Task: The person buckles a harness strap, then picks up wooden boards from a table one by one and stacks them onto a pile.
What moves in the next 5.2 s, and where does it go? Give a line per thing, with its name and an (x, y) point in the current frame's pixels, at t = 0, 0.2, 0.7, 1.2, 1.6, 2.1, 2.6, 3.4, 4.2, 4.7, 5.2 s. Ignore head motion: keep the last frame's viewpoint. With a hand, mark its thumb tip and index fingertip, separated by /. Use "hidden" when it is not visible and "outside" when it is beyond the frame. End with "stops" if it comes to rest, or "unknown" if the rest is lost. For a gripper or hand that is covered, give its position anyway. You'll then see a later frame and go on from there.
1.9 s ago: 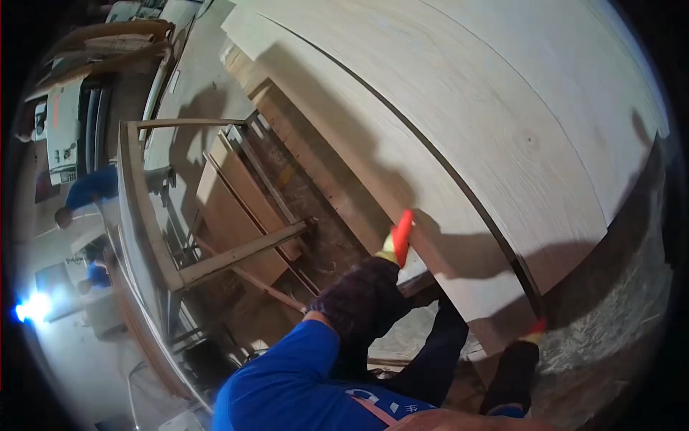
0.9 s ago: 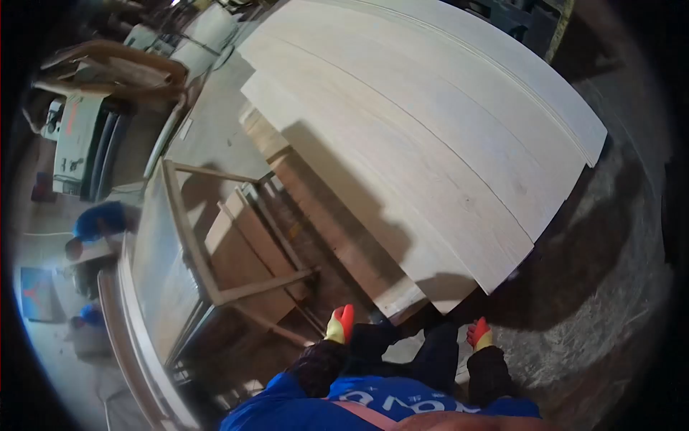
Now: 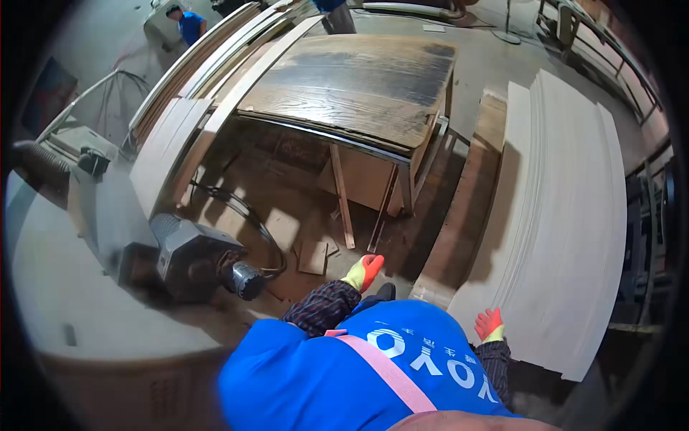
pale wooden board bundle: (248, 80) (248, 80) (248, 80) (248, 80) (248, 80) (248, 80) (379, 162) (518, 274) (515, 201) (520, 244) (498, 245)
left hand: (380, 259)/(377, 262) (359, 270)/(355, 277) (365, 287)/(363, 295) (372, 300)/(369, 312) (354, 271)/(353, 283) (294, 215)/(294, 209) (339, 229)/(348, 232) (479, 273)/(481, 292) (477, 177)/(481, 187) (488, 235)/(486, 246) (480, 269)/(475, 271)
right hand: (499, 308)/(487, 311) (496, 306)/(483, 310) (495, 309)/(483, 311) (499, 328)/(487, 330) (491, 330)/(480, 330) (470, 306)/(461, 308) (405, 260)/(403, 259) (548, 398)/(548, 388) outside/(467, 424) (436, 430)/(433, 420) (458, 363)/(460, 356)

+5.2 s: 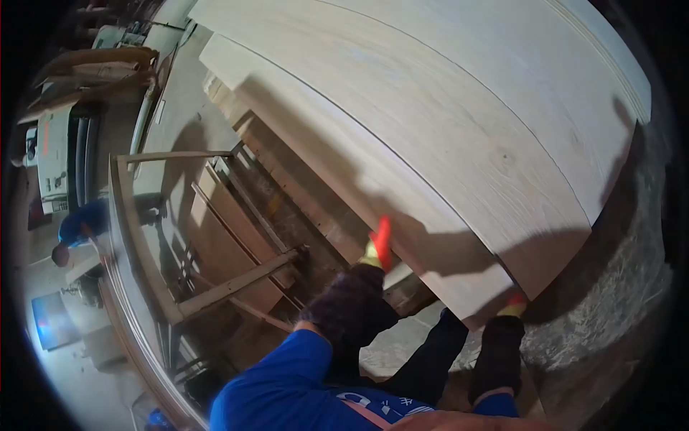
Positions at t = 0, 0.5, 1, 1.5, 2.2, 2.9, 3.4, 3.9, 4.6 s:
pale wooden board bundle: (357, 170) (344, 152) (311, 119) stops
pale wooden board bundle: hidden hidden hidden (148, 400) (148, 400) (148, 400) (148, 400) (148, 400) (173, 312)
left hand: (384, 222)/(391, 222) (361, 212)/(371, 219) (300, 406)/(303, 400) outside (329, 429)/(343, 428) outside outside outside (215, 413)/(224, 405)
right hand: (525, 284)/(518, 274) (516, 277)/(511, 270) (526, 311)/(507, 308) (505, 339)/(496, 317) (450, 418)/(460, 380) (543, 361)/(531, 345) (536, 370)/(525, 353) (482, 395)/(485, 364) outside/(297, 417)

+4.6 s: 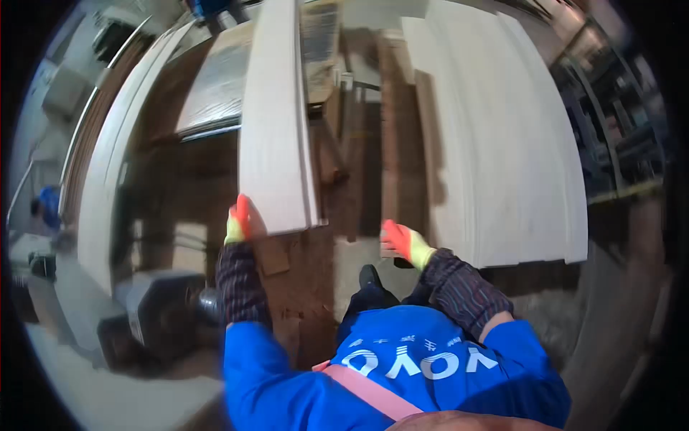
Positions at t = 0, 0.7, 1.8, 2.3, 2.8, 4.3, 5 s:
pale wooden board bundle: (274, 110) (439, 148) (454, 134) (472, 168) (444, 169) (440, 123) (440, 123)
left hand: (238, 199)/(244, 202) (483, 257)/(476, 262) (410, 120)/(419, 135) (436, 166)/(440, 178) (436, 202)/(431, 209) (373, 253)/(368, 263) (329, 252)/(332, 263)
right hand: (392, 221)/(383, 228) (529, 231)/(516, 228) (514, 362)/(503, 352) (488, 369)/(475, 361) (468, 292)/(460, 284) (491, 248)/(474, 254) (467, 234)/(456, 242)

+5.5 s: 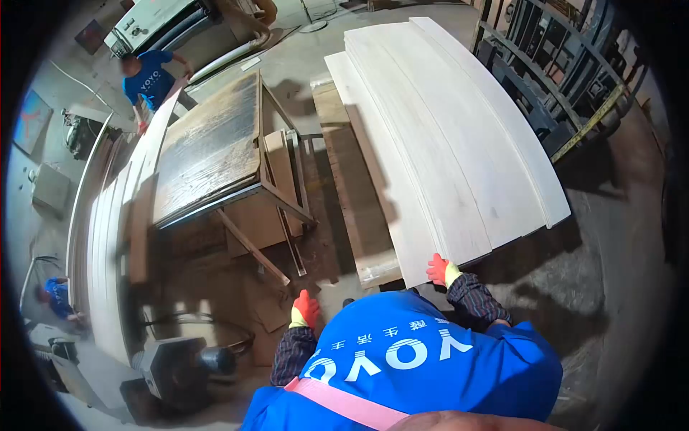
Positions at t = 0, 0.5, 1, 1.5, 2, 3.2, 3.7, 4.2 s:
pale board bundle with dark knots: (148, 159) (148, 159) (148, 159) (244, 184) (393, 197) (497, 206) (559, 164) (574, 140)
left hand: (309, 295)/(310, 298) (252, 275)/(246, 273) (204, 262)/(202, 263) (259, 265)/(275, 258) (424, 246)/(427, 244) (396, 209)/(402, 196) (502, 155)/(492, 153) (545, 145)/(544, 149)
right hand: (433, 252)/(427, 263) (423, 248)/(420, 260) (338, 225)/(331, 231) (300, 243)/(301, 243) (526, 209)/(513, 212) (617, 242)/(612, 237) (620, 275)/(611, 276) (608, 301)/(597, 302)

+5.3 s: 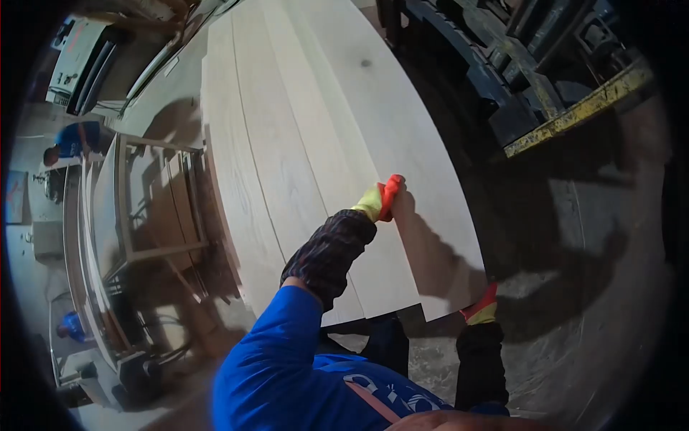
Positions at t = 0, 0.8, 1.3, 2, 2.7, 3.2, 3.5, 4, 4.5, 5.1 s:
pale board bundle with dark knots: (379, 102) (357, 143) (357, 143) hidden hidden hidden hidden hidden hidden hidden
white board with cross grooves: hidden hidden (236, 213) (370, 184) (393, 128) (389, 119) (401, 164) stops
pale wooden board bundle: hidden hidden hidden hidden hidden hidden (93, 262) (102, 278) (106, 294) (128, 304)
left hand: (399, 182)/(394, 204) (250, 295)/(255, 299) (274, 296)/(284, 291) (342, 196)/(356, 206) (384, 162)/(362, 155) (404, 214)/(395, 199) (299, 261)/(293, 244) (131, 332)/(129, 332) (137, 329)/(146, 327) (170, 340)/(186, 331)
right hand: (496, 284)/(476, 274) (289, 340)/(299, 326) (336, 356)/(334, 348) (490, 402)/(482, 391) (501, 295)/(488, 282) (501, 282)/(485, 279) (481, 306)/(470, 308) (308, 338)/(309, 348) (147, 316)/(156, 320) (180, 324)/(183, 318)

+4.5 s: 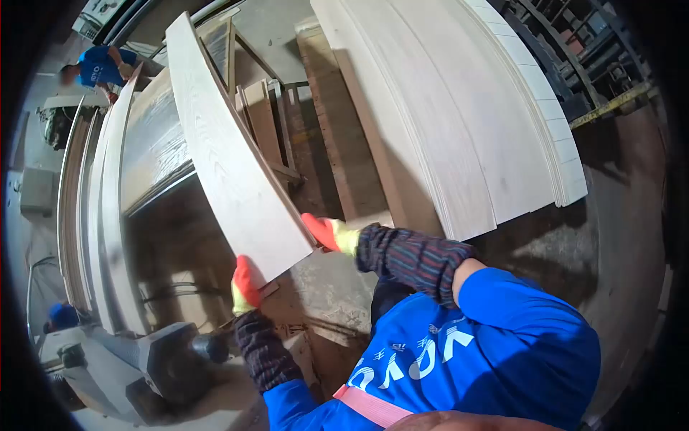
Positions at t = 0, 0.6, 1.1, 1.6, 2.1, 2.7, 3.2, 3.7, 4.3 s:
pale wooden board bundle: (226, 162) (394, 134) (507, 162) (547, 142) (539, 108) (502, 99) (488, 97) (478, 66) (478, 66)
left hand: (240, 262)/(253, 260) (442, 213)/(439, 210) (393, 165)/(395, 152) (487, 118)/(481, 121) (515, 106)/(515, 118) (522, 118)/(514, 130) (512, 124)/(510, 128) (458, 210)/(455, 221) (347, 285)/(350, 289)
right hand: (308, 217)/(309, 231) (501, 163)/(484, 165) (620, 250)/(615, 253) (591, 310)/(583, 308) (575, 293)/(567, 291) (551, 208)/(544, 201) (547, 204)/(543, 196) (527, 231)/(519, 241) (481, 206)/(470, 216)

